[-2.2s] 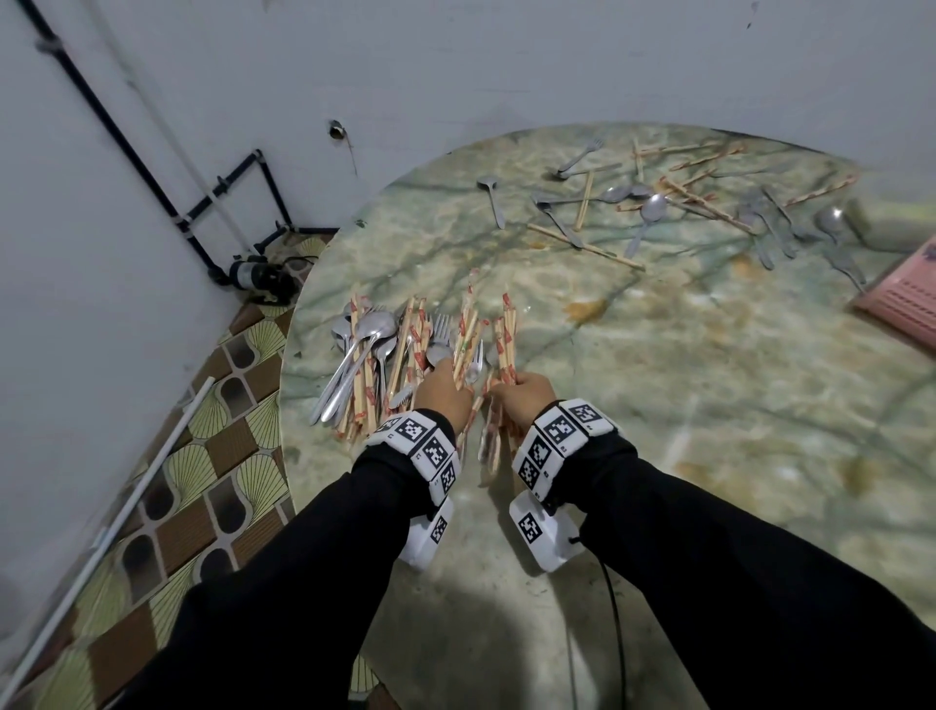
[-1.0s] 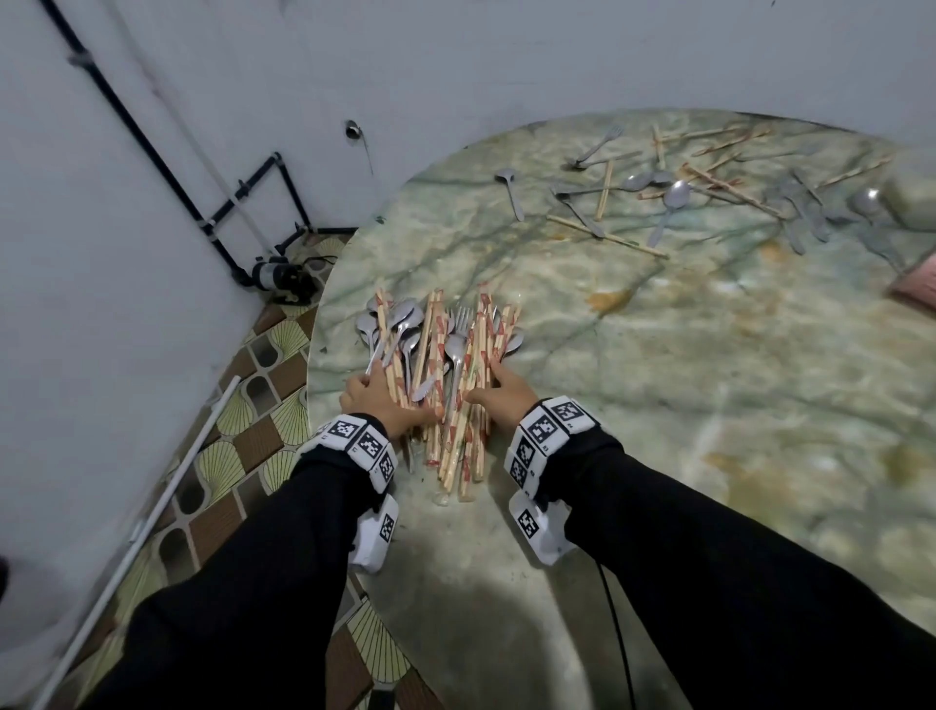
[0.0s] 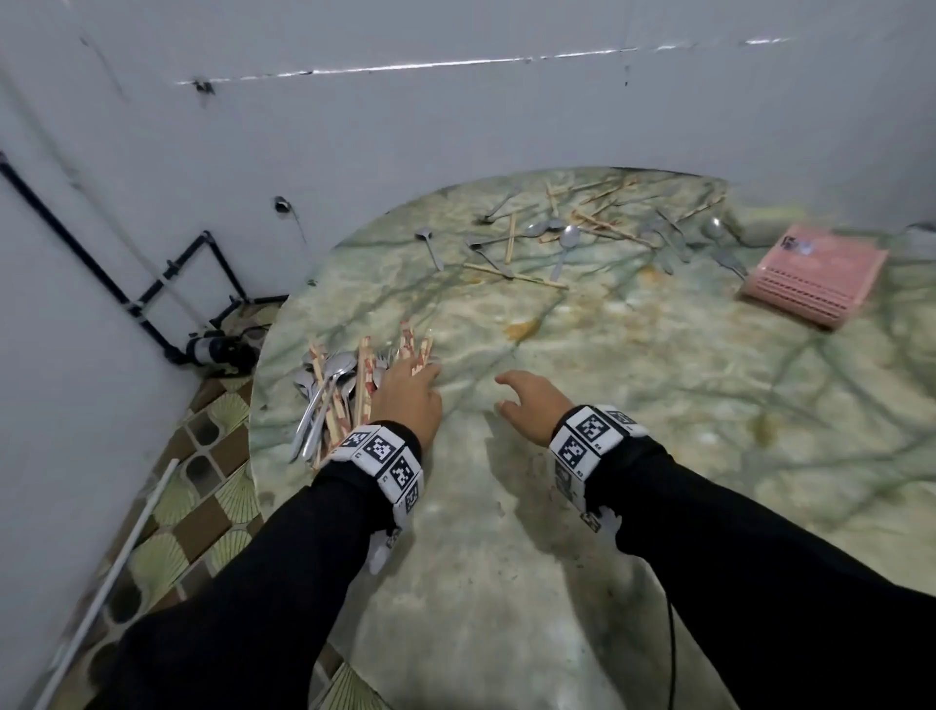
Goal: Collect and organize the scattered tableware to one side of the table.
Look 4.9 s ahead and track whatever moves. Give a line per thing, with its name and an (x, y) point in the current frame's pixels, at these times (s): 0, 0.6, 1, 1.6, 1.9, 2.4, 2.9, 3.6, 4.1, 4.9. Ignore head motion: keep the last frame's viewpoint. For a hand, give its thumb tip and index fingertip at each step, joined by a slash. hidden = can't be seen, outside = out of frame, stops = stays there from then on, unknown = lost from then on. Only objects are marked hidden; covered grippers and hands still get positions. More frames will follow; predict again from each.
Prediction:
pile of wrapped chopsticks and cutlery: (358, 388) (357, 411) stops
left hand: (430, 387)/(436, 358) (653, 430)/(640, 397) (805, 467)/(776, 430) (823, 431)/(787, 403) (892, 424)/(849, 400) (900, 410)/(857, 387) (908, 373)/(867, 352) outside/(903, 295) outside (851, 185)/(822, 185)
right hand: (499, 402)/(497, 376) (732, 459)/(704, 417) (887, 480)/(841, 435) (900, 453)/(850, 410) outside/(895, 370) outside/(892, 355) outside/(913, 351) outside/(935, 258) outside (848, 177)/(815, 173)

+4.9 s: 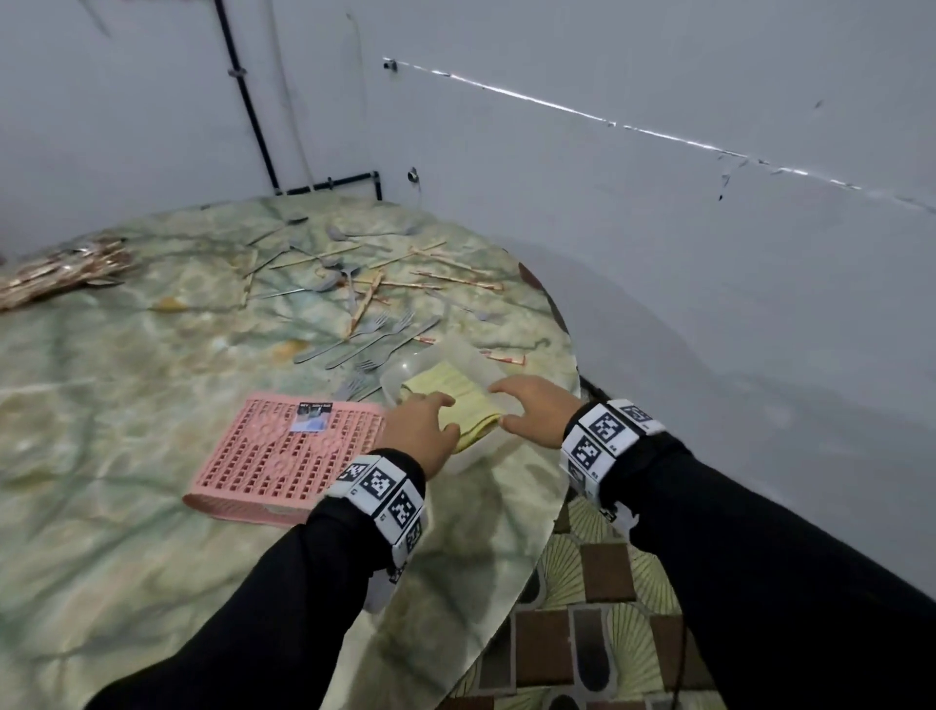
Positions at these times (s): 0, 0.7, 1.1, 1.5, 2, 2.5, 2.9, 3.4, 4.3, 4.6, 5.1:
metal fork: (409, 338) (409, 338) (409, 338) (409, 338) (409, 338) (405, 339) (416, 331) (427, 285) (417, 274) (412, 289) (418, 283)
metal fork: hidden (487, 300) (487, 300) (487, 300) (487, 300) (489, 294) (492, 293) (478, 276) (443, 325) (445, 331) (459, 319)
wrapped chopstick pair: (475, 351) (475, 351) (475, 351) (475, 351) (475, 351) (475, 351) (475, 351) (475, 351) (475, 351) (443, 339) (455, 329)
left hand: (454, 420)/(450, 396) (543, 342)/(520, 331) (520, 331)/(494, 325) (470, 313)/(444, 314) (453, 343)/(436, 352) (489, 310)/(479, 327) (498, 326)/(489, 320) (453, 297)/(459, 293) (441, 332)/(432, 349) (452, 346)/(451, 356) (453, 343)/(467, 338)
right hand: (498, 418)/(487, 383) (568, 348)/(539, 333) (542, 325)/(511, 317) (484, 297)/(457, 295) (435, 323)/(418, 335) (429, 331)/(417, 339) (443, 321)/(423, 333) (422, 286)/(439, 279) (424, 285)/(418, 287) (417, 289)/(406, 283) (428, 289)/(425, 290)

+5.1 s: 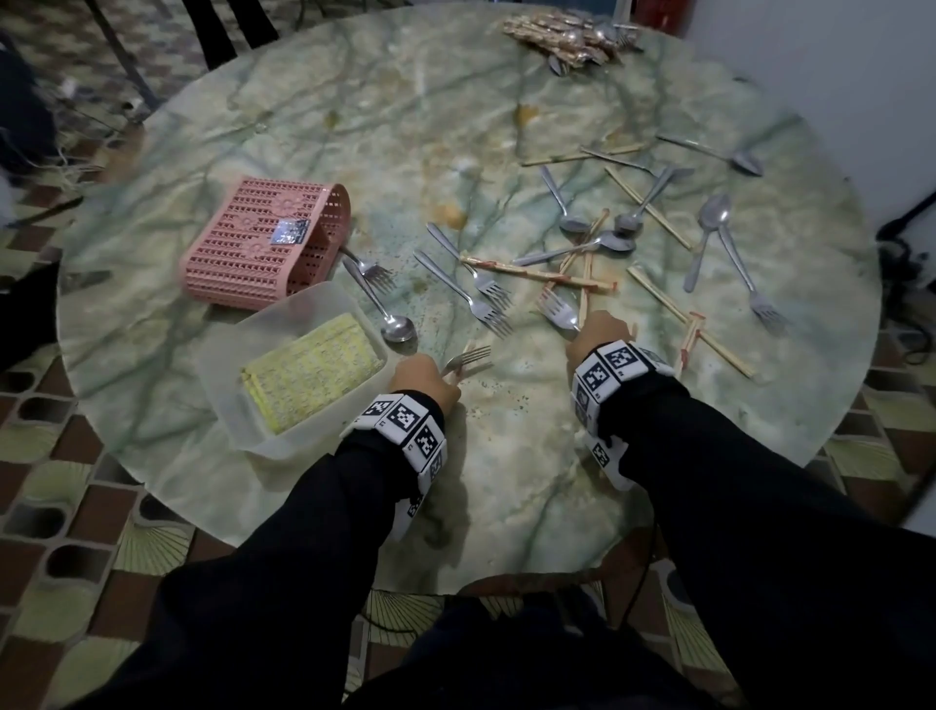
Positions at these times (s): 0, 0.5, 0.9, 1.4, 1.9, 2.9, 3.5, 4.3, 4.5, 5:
metal fork: (572, 325) (577, 370) (622, 357) (577, 299) (524, 276) (518, 288) (527, 296) (520, 313) (526, 296) (532, 194)
metal fork: (443, 370) (454, 372) (447, 339) (437, 300) (464, 272) (457, 296) (460, 295) (463, 293) (469, 294) (468, 251)
wrapped chopstick pair: (448, 375) (467, 361) (460, 337) (448, 302) (463, 289) (460, 305) (459, 294) (459, 304) (464, 303) (441, 265)
wrapped chopstick pair: (585, 290) (597, 323) (609, 354) (559, 286) (522, 283) (518, 279) (521, 269) (517, 259) (527, 243) (563, 250)
wrapped chopstick pair: (538, 274) (538, 274) (538, 274) (538, 274) (525, 284) (500, 304) (496, 316) (499, 335) (506, 314) (521, 185)
metal fork: (462, 293) (462, 293) (462, 293) (462, 293) (462, 293) (462, 293) (462, 293) (462, 328) (471, 330) (463, 270)
metal fork: (468, 266) (468, 266) (468, 266) (468, 266) (468, 266) (468, 266) (468, 266) (520, 334) (526, 321) (560, 259)
left hand: (452, 385)/(435, 395) (463, 367)/(450, 367) (459, 346)/(454, 347) (458, 323)/(459, 318) (486, 331)/(482, 310) (480, 331)/(474, 316) (459, 314)/(473, 299) (464, 320)/(462, 314) (463, 320)/(456, 310) (466, 276)/(460, 278)
right hand: (574, 345)/(582, 345) (574, 400)/(575, 407) (618, 376)/(612, 390) (564, 315)/(567, 324) (519, 308)/(503, 290) (515, 318)/(515, 312) (534, 299)/(507, 301) (521, 310)/(510, 309) (529, 294)/(509, 291) (518, 196)/(508, 184)

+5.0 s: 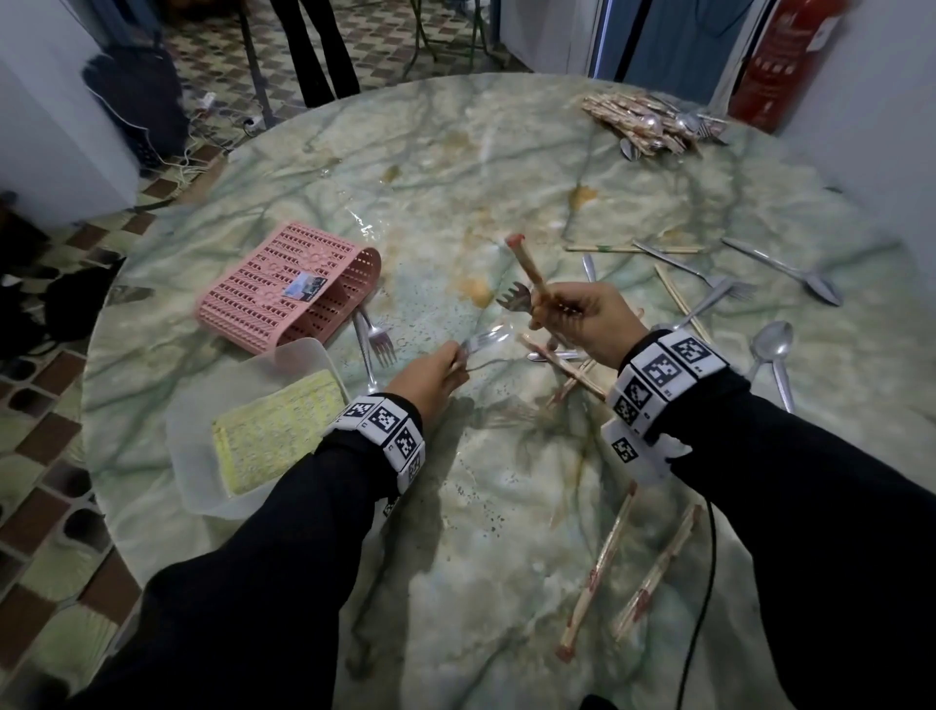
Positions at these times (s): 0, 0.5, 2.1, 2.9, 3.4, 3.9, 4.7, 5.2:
metal fork: (544, 306) (522, 201) (511, 381) (520, 392) (510, 391) (514, 395) (542, 406) (608, 348)
metal fork: (465, 351) (403, 298) (400, 293) (426, 315) (426, 321) (426, 328) (447, 291) (481, 218)
wrapped chopstick pair: (444, 352) (414, 305) (400, 301) (425, 325) (425, 331) (426, 337) (450, 297) (487, 215)
wrapped chopstick pair: (541, 288) (534, 193) (501, 368) (517, 381) (507, 375) (508, 379) (527, 376) (605, 329)
metal fork: (468, 360) (428, 289) hidden (427, 340) (429, 344) (432, 348) (454, 307) (508, 201)
metal fork: (570, 373) (527, 291) hidden hidden hidden hidden hidden hidden
metal fork: (374, 334) (374, 334) (374, 334) (374, 334) (374, 334) (389, 325) (415, 309) (441, 289)
metal spoon: (366, 356) (366, 356) (366, 356) (366, 356) (366, 356) (419, 396) (412, 381) (464, 404)
left hand: (467, 369)/(461, 369) (424, 309)/(423, 302) (373, 331)/(392, 320) (380, 336)/(393, 320) unknown
right hand: (526, 308)/(521, 291) (520, 212)/(504, 217) (486, 409)/(509, 416) (495, 422)/(523, 428) (486, 422)/(513, 425) (484, 425)/(516, 429) (505, 426)/(523, 426) (589, 350)/(582, 352)

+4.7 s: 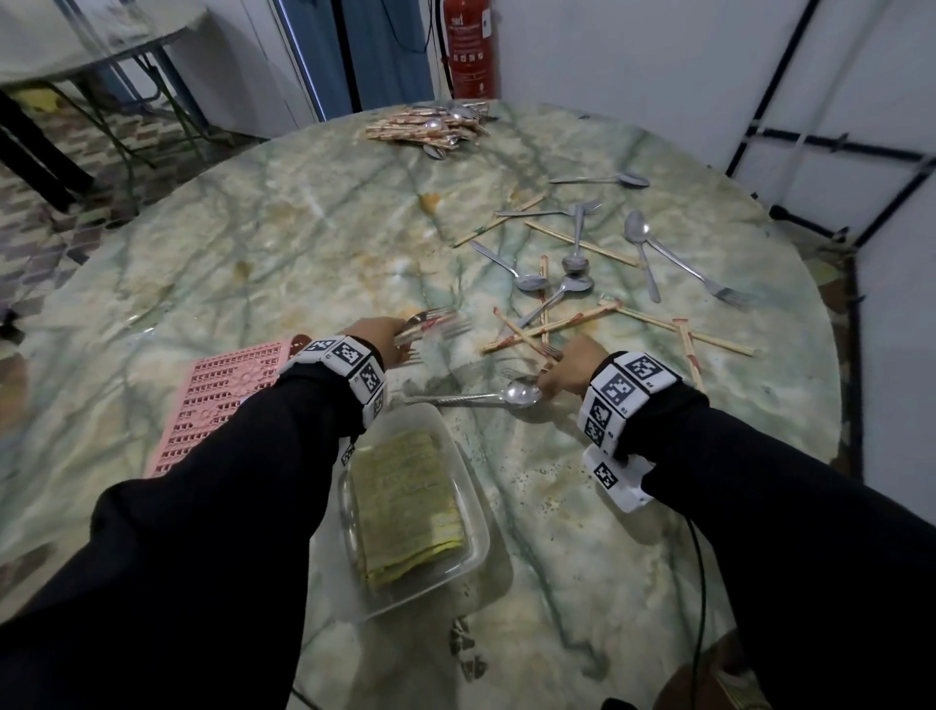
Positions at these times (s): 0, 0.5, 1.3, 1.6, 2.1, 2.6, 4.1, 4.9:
metal fork: (553, 360) (579, 280) (566, 294) (580, 319) (584, 328) (591, 296) (582, 319) (554, 375)
metal fork: (407, 326) (421, 238) (438, 292) (476, 322) (515, 310) (520, 333) (478, 325) (439, 329)
wrapped chopstick pair: (412, 329) (426, 234) (447, 297) (487, 326) (527, 312) (533, 330) (491, 323) (450, 327)
wrapped chopstick pair: (532, 343) (576, 265) (572, 309) (567, 290) (577, 321) (594, 288) (566, 277) (533, 349)
metal fork: (424, 334) (442, 211) (455, 284) (481, 311) (531, 287) (534, 315) (489, 308) (452, 303)
metal fork: hidden hidden (555, 421) (564, 420) (551, 411) (555, 372) (562, 384) hidden
metal fork: (398, 354) (439, 310) (462, 370) hidden hidden hidden (500, 397) (480, 406)
metal spoon: (475, 397) (544, 373) (512, 359) (517, 354) (544, 327) (572, 284) (544, 282) (514, 356)
left hand: (402, 354)/(404, 345) (425, 242)/(427, 253) (461, 297)/(463, 302) (538, 343)/(509, 342) (570, 347)/(547, 339) (582, 370)/(546, 361) (534, 347)/(509, 340) (475, 334)/(476, 339)
right hand: (537, 396)/(548, 387) (565, 292)/(562, 296) (549, 299)/(553, 312) (549, 285)/(557, 310) (539, 303)/(537, 311) (575, 268)/(574, 272) (549, 309)/(536, 290) (516, 372)/(513, 386)

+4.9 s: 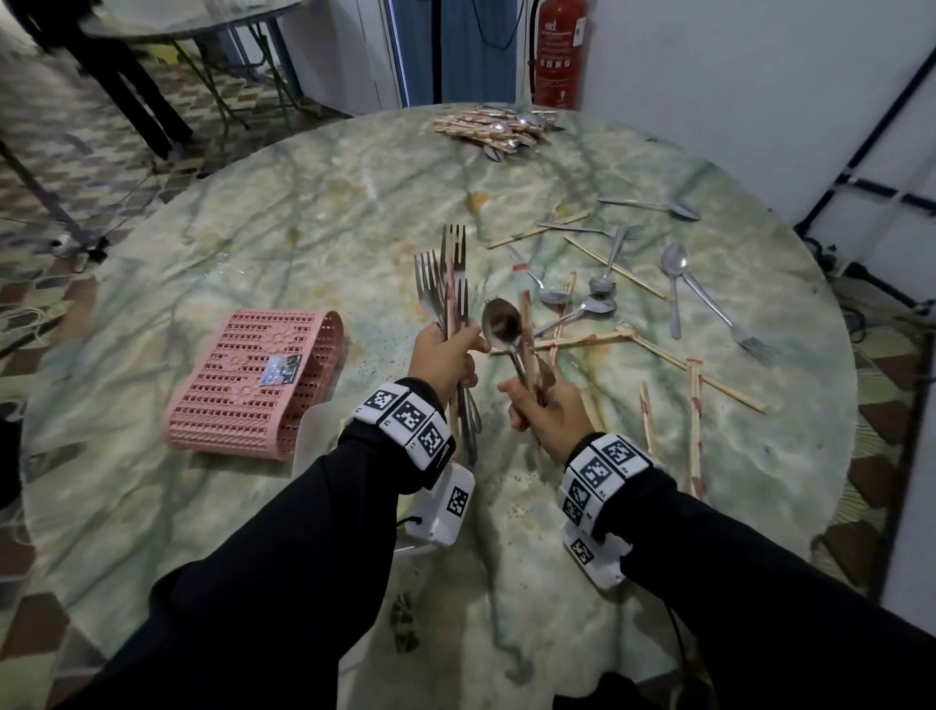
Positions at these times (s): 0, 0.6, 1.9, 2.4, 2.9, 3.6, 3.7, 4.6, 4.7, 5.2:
metal fork: (544, 388) (715, 357) (704, 397) (745, 330) (790, 254) (736, 210) (727, 203) (646, 164) (631, 156) (559, 110)
metal fork: (442, 322) (534, 330) (634, 399) (657, 312) (719, 265) (702, 218) (698, 210) (633, 153) (615, 141) (564, 125)
wrapped chopstick pair: (452, 322) (545, 342) (643, 400) (659, 319) (725, 263) (706, 214) (701, 204) (637, 154) (619, 141) (566, 123)
wrapped chopstick pair: (529, 359) (701, 363) (697, 393) (731, 338) (778, 255) (731, 213) (719, 201) (649, 170) (631, 162) (557, 125)
metal fork: (458, 300) (541, 323) hidden (666, 297) (726, 249) hidden hidden (625, 139) (608, 129) (554, 109)
metal fork: (468, 403) (541, 425) hidden hidden hidden hidden hidden hidden hidden hidden
metal spoon: (519, 363) (690, 353) (692, 390) (718, 331) (771, 259) (729, 219) (720, 209) (640, 171) (623, 165) (559, 122)
wrapped chopstick pair: (646, 420) (646, 420) (650, 444) (664, 377) (744, 312) (731, 259) (727, 248) (664, 185) (647, 175) (591, 150)
wrapped chopstick pair: (696, 427) hidden (720, 454) (761, 379) (823, 288) (771, 236) (759, 225) hidden hidden hidden
left hand: (476, 333)/(473, 338) (561, 351)/(567, 362) (657, 414)/(650, 433) (669, 329)/(675, 335) (728, 270)/(748, 267) (712, 229)/(728, 225) (708, 214)/(721, 211) (649, 159)/(636, 152) (635, 149)/(620, 144) (572, 127)/(569, 120)
right hand: (509, 378)/(503, 391) (668, 352)/(672, 360) (697, 413)/(688, 412) (722, 354)/(729, 350) (772, 274)/(781, 271) (736, 236)/(746, 226) (728, 227)/(738, 215) (668, 174)/(650, 174) (653, 164)/(634, 165) (564, 103)/(555, 115)

